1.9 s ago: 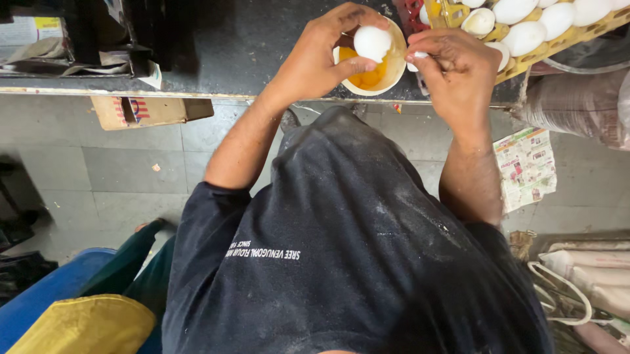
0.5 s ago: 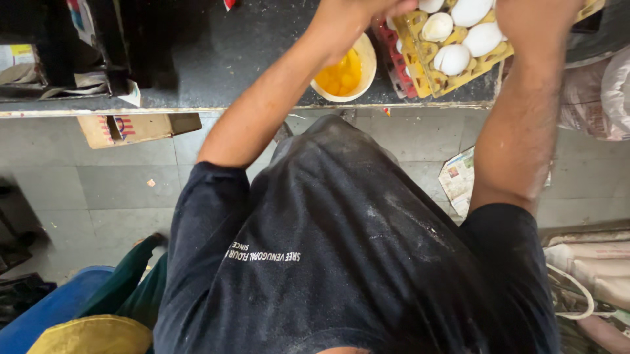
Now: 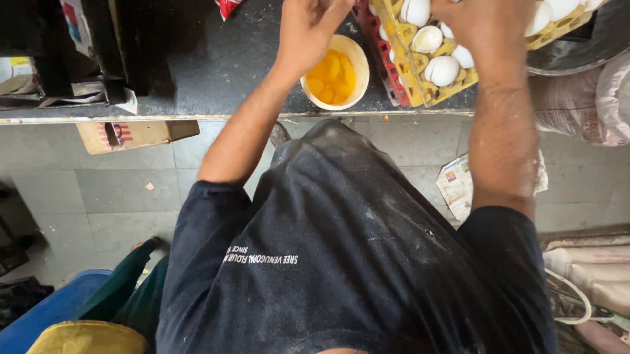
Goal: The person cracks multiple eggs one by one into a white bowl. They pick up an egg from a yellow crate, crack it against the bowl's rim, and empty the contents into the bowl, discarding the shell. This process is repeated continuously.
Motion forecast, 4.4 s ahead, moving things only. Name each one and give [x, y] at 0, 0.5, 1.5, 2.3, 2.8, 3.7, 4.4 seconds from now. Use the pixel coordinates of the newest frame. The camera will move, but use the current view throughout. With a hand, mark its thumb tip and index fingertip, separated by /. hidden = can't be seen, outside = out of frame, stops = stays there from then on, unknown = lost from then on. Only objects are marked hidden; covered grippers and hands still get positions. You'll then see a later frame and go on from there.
white egg: [467, 21] [467, 21] [467, 21] [481, 20] [489, 20] [361, 72] [458, 38]
left hand: [347, 2]/[342, 11] [332, 40]/[317, 17] [320, 38]/[312, 21] [316, 38]/[314, 25] stops

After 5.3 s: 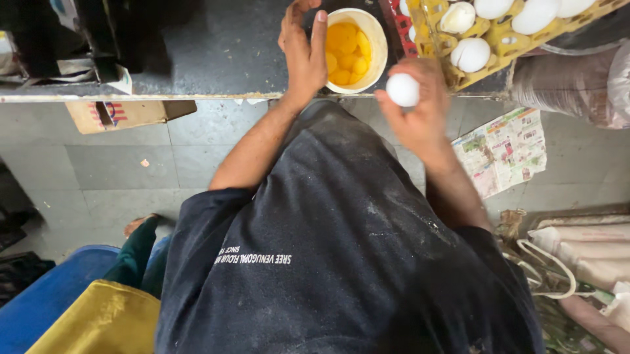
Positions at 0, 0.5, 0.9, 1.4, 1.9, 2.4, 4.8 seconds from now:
white egg: [403, 89] [371, 57] [364, 44] [375, 47] [502, 37] stops
white egg: [535, 14] [535, 14] [535, 14] [535, 14] [535, 14] [544, 38] [534, 25]
right hand: [380, 91]/[402, 71] [353, 63]/[367, 33] [344, 50]/[359, 25] [350, 48]/[373, 16] [534, 64]/[557, 26] [501, 48]/[554, 17] [567, 8]/outside

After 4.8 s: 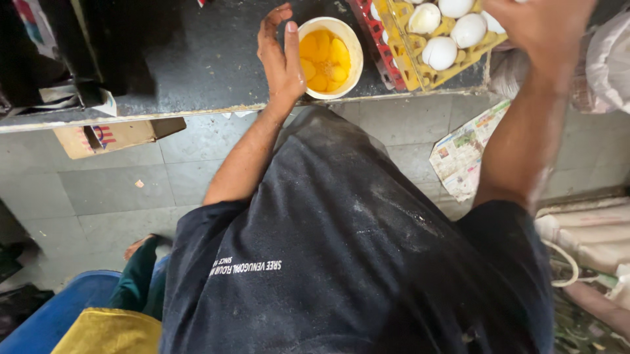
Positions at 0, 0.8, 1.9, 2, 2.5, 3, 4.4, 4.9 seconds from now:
white egg: hidden [360, 69] [340, 52] [341, 51] [352, 71] [335, 48] hidden hidden
right hand: outside [344, 80]/[353, 52] [316, 61]/[337, 30] [317, 62]/[337, 30] [337, 81]/[346, 55] [324, 55]/[332, 28] unknown

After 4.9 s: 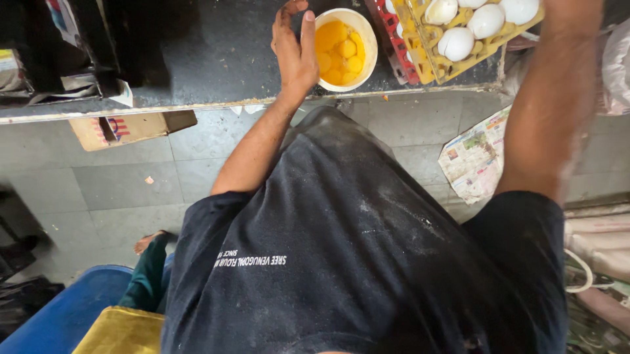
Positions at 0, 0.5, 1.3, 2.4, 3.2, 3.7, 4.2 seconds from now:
white egg: hidden hidden [356, 65] [430, 2] hidden hidden hidden
white egg: hidden hidden hidden hidden hidden [394, 82] [358, 51]

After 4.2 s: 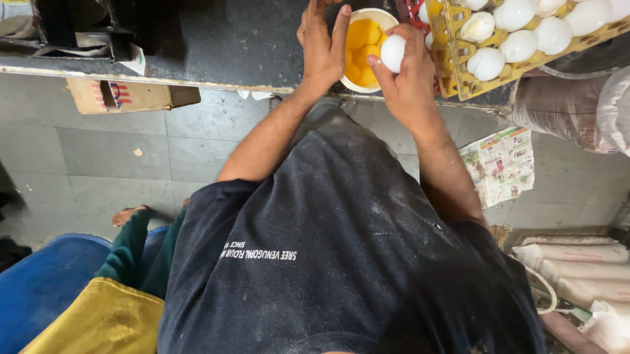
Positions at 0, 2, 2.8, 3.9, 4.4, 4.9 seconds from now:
white egg: hidden hidden [385, 84] outside hidden hidden
right hand: [372, 59]/[393, 31] [543, 6]/outside [372, 83]/[385, 60] [462, 11]/outside unknown

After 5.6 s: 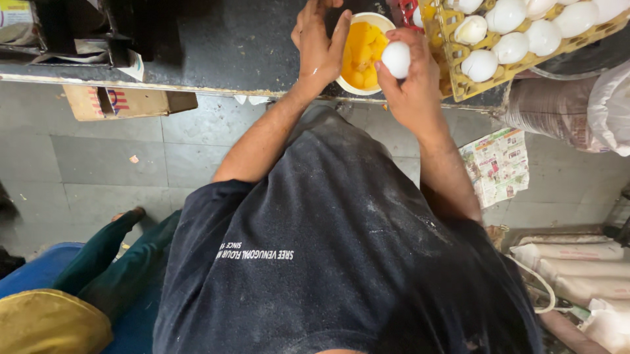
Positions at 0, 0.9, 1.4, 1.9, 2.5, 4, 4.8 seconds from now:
white egg: hidden hidden hidden [582, 8] [402, 63] hidden hidden
white egg: hidden hidden hidden hidden hidden [622, 3] [383, 65]

